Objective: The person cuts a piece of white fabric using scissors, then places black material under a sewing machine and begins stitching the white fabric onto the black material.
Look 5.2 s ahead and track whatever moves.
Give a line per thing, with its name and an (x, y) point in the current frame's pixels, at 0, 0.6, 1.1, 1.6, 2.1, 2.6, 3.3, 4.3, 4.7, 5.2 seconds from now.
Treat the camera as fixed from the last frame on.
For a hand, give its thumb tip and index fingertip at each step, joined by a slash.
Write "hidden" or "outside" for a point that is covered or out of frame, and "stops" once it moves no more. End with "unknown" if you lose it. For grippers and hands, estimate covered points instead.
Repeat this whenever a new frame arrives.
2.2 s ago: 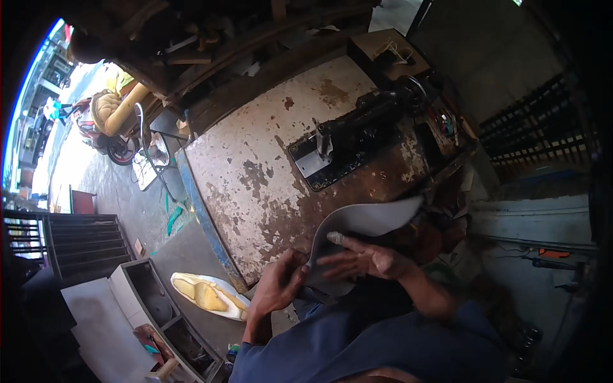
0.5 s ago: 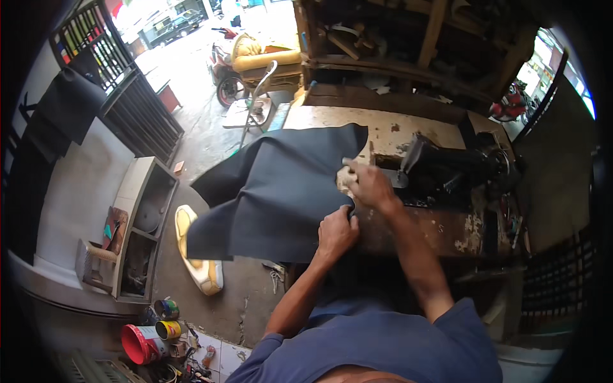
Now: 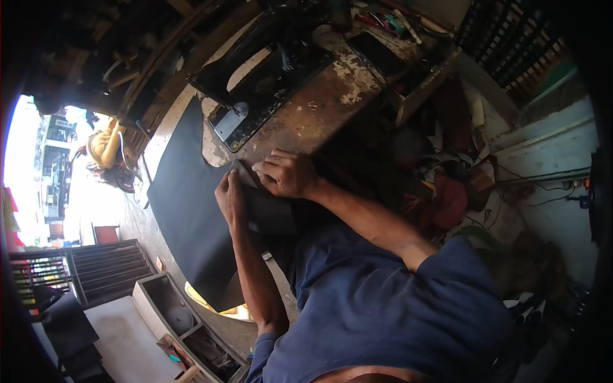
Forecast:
large black vinyl sheet: (194, 211) (199, 212) (216, 195) (225, 182) (207, 185) (207, 185) (207, 185) (204, 190) (203, 198) (211, 205)
small white fabric piece: (268, 206) (284, 201) (308, 186) (290, 124) (242, 187) (251, 212) (250, 195) (242, 198) (231, 187) (222, 176)
left hand: (232, 169)/(240, 172) (247, 169)/(256, 163) (218, 204)/(202, 187) (249, 188)/(239, 175) (226, 178)/(233, 174) (240, 204)/(238, 211) (244, 171)/(237, 176) (240, 168)/(233, 167) (237, 159)/(232, 155) (231, 155)/(229, 146)
right hand: (261, 172)/(259, 167) (262, 195)/(250, 160) (301, 168)/(292, 143) (287, 130)/(288, 112) (268, 173)/(251, 176) (262, 194)/(258, 185) (264, 182)/(262, 169) (259, 172)/(248, 164) (257, 160)/(249, 159) (248, 166)/(240, 160)

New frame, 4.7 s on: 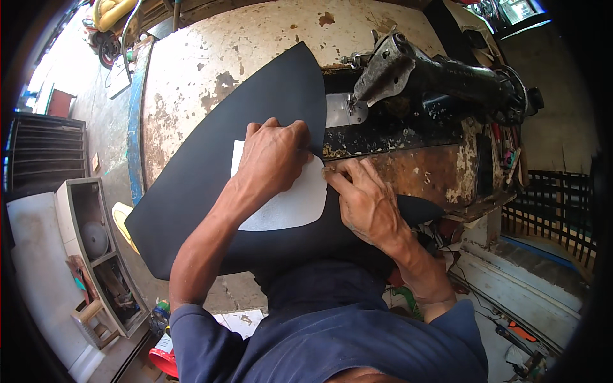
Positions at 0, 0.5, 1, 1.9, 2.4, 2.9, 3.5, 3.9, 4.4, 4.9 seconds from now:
large black vinyl sheet: (230, 182) (239, 201) (246, 195) (260, 194) (261, 196) (272, 209) (284, 228) (290, 224) (287, 222) (285, 222)
small white fabric piece: (278, 190) (273, 166) (276, 147) (285, 124) (283, 121) (286, 134) (315, 159) (313, 156) (315, 151) (309, 152)
left hand: (304, 156)/(299, 144) (299, 144)/(303, 130) (298, 128)/(313, 115) (310, 98)/(307, 82) (307, 101)/(311, 86) (310, 123)/(314, 94) (338, 149)/(341, 115) (334, 147)/(343, 115) stops
right hand: (341, 187)/(329, 176) (326, 188)/(319, 171) (327, 180)/(322, 155) (316, 153)/(313, 130) (314, 158)/(311, 137) (337, 218)/(348, 211) (354, 107)/(358, 102) (360, 151)/(363, 148) (349, 107)/(355, 102) (418, 107)/(421, 102)

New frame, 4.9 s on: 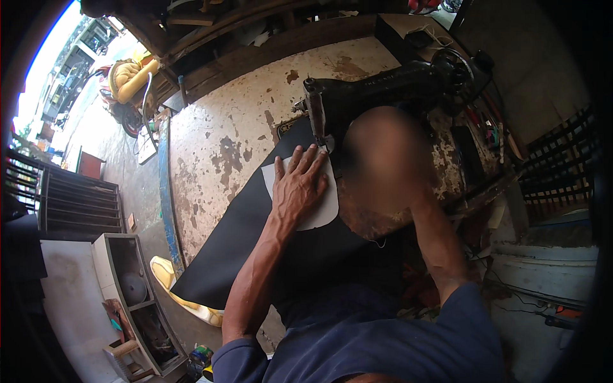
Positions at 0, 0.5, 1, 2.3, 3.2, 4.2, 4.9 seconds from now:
large black vinyl sheet: (292, 247) (298, 245) hidden (294, 245) (297, 235) (304, 235) (307, 234)
small white fabric piece: (304, 187) (307, 186) hidden (307, 187) (305, 175) (298, 159) (298, 157)
right hand: (366, 125)/(369, 120) (463, 53)/(465, 61) (463, 89)/(460, 86) (319, 108)/(306, 90) (344, 196)/(343, 189) (332, 225)/(331, 209) (328, 239)/(333, 215)

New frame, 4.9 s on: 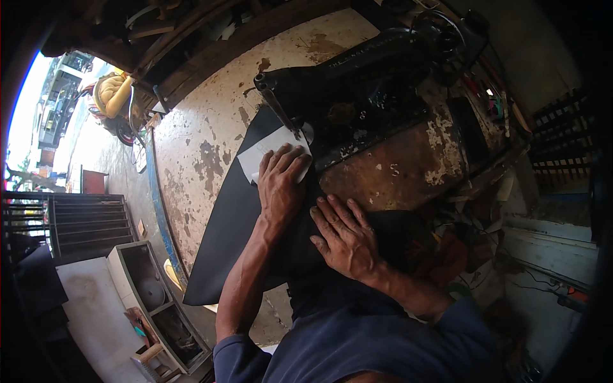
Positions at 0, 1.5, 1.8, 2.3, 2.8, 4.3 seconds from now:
large black vinyl sheet: (292, 235) (282, 227) (284, 229) (282, 228) (283, 218) (281, 212)
small white fabric piece: (273, 155) (268, 142) (269, 143) (268, 144) (263, 136) (261, 138)
left hand: (303, 169)/(307, 157) (296, 166)/(302, 148) stops
right hand: (315, 237)/(317, 212) (311, 202)/(309, 174) (310, 201)/(307, 172) (311, 200)/(307, 171) (310, 186)/(305, 160) unknown

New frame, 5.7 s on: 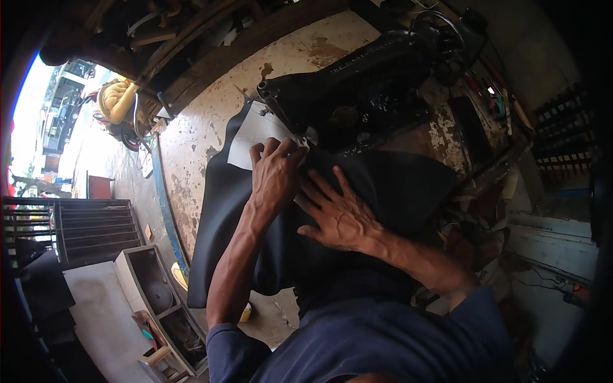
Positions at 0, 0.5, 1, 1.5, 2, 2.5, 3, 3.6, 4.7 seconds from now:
large black vinyl sheet: (283, 222) (283, 223) (284, 226) (262, 214) (258, 210) (260, 210) (261, 211) (265, 220) (265, 222)
small white fabric piece: (262, 139) (263, 139) (263, 141) (265, 140) (262, 141) (262, 150) (263, 155) (269, 156) (271, 157)
left hand: (296, 167)/(305, 150) (300, 168)/(305, 151) (303, 167)/(307, 149) (305, 165)/(308, 148) (305, 163)/(306, 150) (308, 161)/(310, 148) (314, 160)/(313, 149) (199, 237)/(196, 240) (302, 161)/(301, 153)
right hand: (301, 230)/(299, 195) (297, 229)/(297, 196) (295, 224)/(297, 192) (294, 222)/(293, 187) (286, 219)/(289, 190) (286, 216)/(278, 180) (276, 212)/(275, 168) (273, 209)/(278, 178) (285, 231)/(282, 202)

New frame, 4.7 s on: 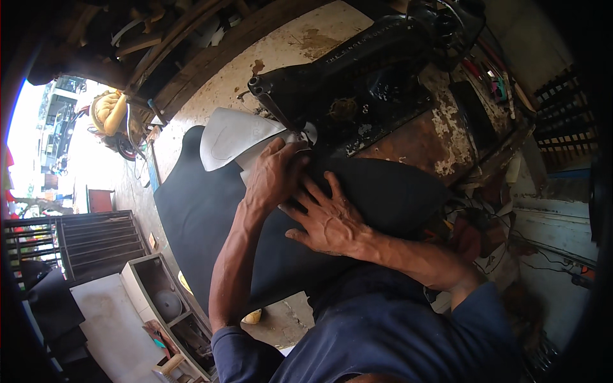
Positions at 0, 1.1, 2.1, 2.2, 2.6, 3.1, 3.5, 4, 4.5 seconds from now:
large black vinyl sheet: (268, 225) (247, 217) (251, 212) (250, 213) (241, 213) (244, 211) (241, 210) (241, 207) (234, 208)
small white fabric piece: (270, 156) (272, 164) (270, 160) (268, 161) (272, 155) (270, 155) (267, 152) (268, 149) (265, 143)
left hand: (303, 158)/(301, 150) (313, 168)/(312, 153) (313, 155)/(315, 141) (309, 155)/(313, 140) (295, 168)/(301, 148) (300, 169)/(308, 148) (299, 160)/(304, 151) (301, 157)/(304, 149) (287, 154)/(292, 135)
right hand: (289, 232)/(285, 202) (291, 230)/(285, 196) (282, 208)/(272, 173) (281, 205)/(271, 172) (296, 234)/(286, 207) (285, 226)/(280, 197) (278, 218)/(267, 178) (274, 206)/(259, 172) (279, 201)/(272, 174)

